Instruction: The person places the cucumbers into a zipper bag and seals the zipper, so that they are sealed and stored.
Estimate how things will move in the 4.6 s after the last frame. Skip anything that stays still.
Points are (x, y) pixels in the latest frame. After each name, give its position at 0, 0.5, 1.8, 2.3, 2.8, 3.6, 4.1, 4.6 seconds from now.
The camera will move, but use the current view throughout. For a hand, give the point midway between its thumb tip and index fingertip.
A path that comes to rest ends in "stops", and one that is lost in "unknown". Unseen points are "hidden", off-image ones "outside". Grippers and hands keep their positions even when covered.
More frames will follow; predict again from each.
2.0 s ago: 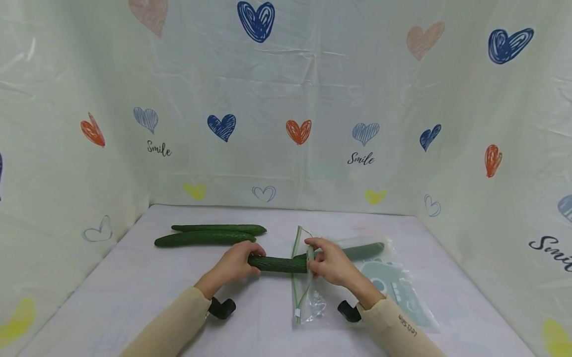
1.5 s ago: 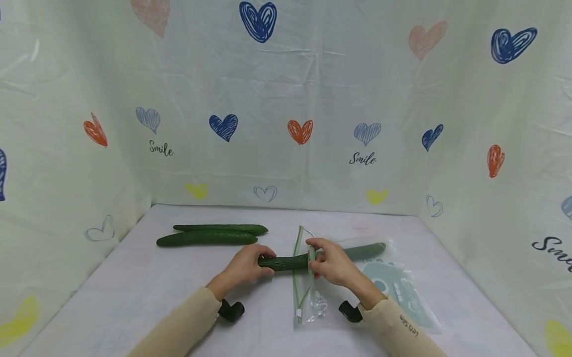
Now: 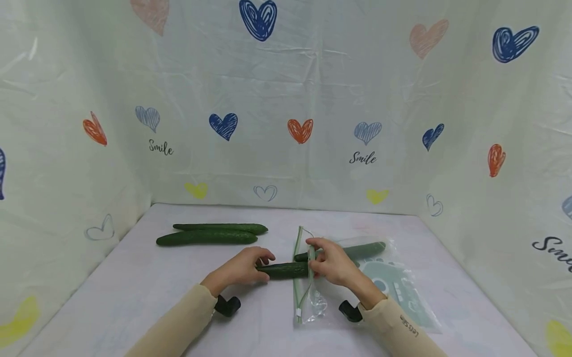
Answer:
green cucumber: (299, 270) (299, 269) (305, 263) (331, 265) (336, 269) (336, 266) (352, 266) (354, 265)
left hand: (270, 273) (270, 273) (277, 263) (297, 265) (292, 270) (286, 271) (301, 269) (300, 271)

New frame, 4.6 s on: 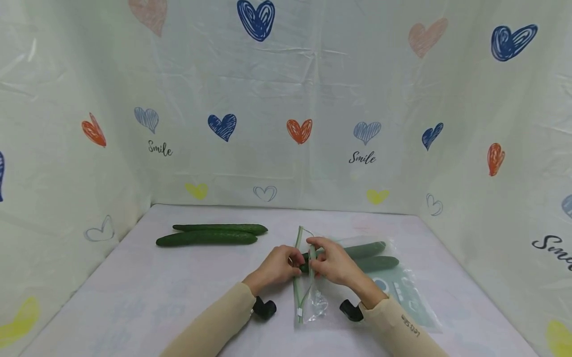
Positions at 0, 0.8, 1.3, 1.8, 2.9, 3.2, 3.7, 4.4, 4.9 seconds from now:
green cucumber: (206, 238) (206, 238) (206, 238) (206, 238) (207, 237) (207, 237) (207, 237) (206, 243) (221, 251)
left hand: (300, 272) (302, 269) (296, 268) (274, 262) (206, 236) (203, 237) (202, 239) (201, 246) (217, 254)

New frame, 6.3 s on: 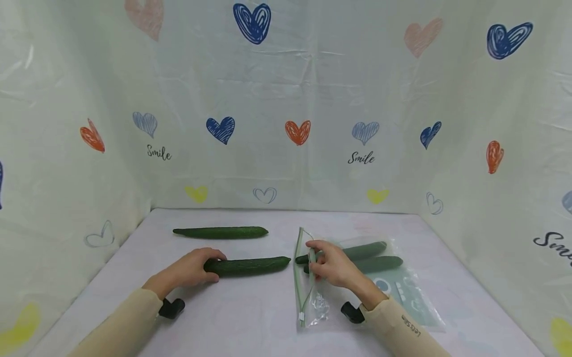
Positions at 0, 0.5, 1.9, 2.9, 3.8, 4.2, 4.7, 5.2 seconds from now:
green cucumber: (238, 267) (239, 268) (260, 271) (303, 276) (323, 282) (311, 282) (303, 282) (316, 279)
left hand: (218, 273) (218, 272) (235, 275) (277, 278) (296, 284) (281, 284) (268, 281) (283, 279)

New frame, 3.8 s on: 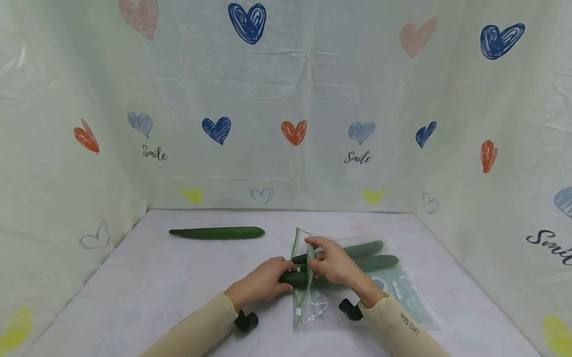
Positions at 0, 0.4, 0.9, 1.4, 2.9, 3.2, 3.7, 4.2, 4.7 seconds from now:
green cucumber: (320, 282) (308, 282) (300, 281) (313, 279) (340, 280) (348, 281) (355, 283) stops
left hand: (292, 284) (278, 284) (265, 281) (280, 279) (287, 279) (292, 278) stops

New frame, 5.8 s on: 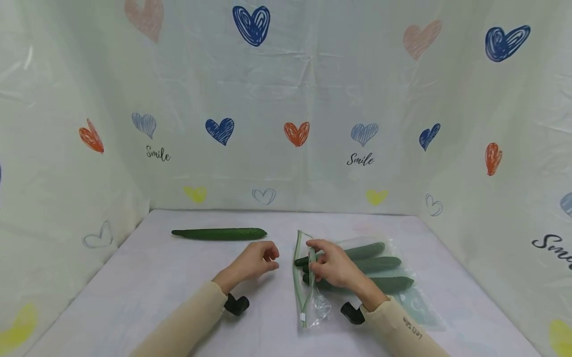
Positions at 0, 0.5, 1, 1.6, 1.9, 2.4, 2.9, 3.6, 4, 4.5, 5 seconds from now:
green cucumber: (220, 234) (220, 234) (219, 234) (219, 234) (221, 238) (231, 256) (234, 271) (236, 272) (242, 271) (265, 283) (290, 287)
left hand: (274, 264) (224, 236) (215, 236) (215, 235) (217, 239) (226, 260) (230, 275) (214, 273) (218, 273) (236, 282) (264, 286)

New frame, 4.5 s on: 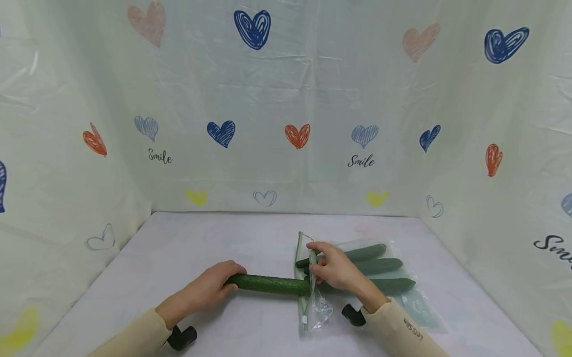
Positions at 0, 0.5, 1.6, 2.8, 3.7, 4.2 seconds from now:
green cucumber: (265, 285) (290, 288) (331, 297) (310, 296) (361, 300) (360, 300)
left hand: (237, 283) (265, 288) (295, 297) (258, 293) (300, 299) (294, 299)

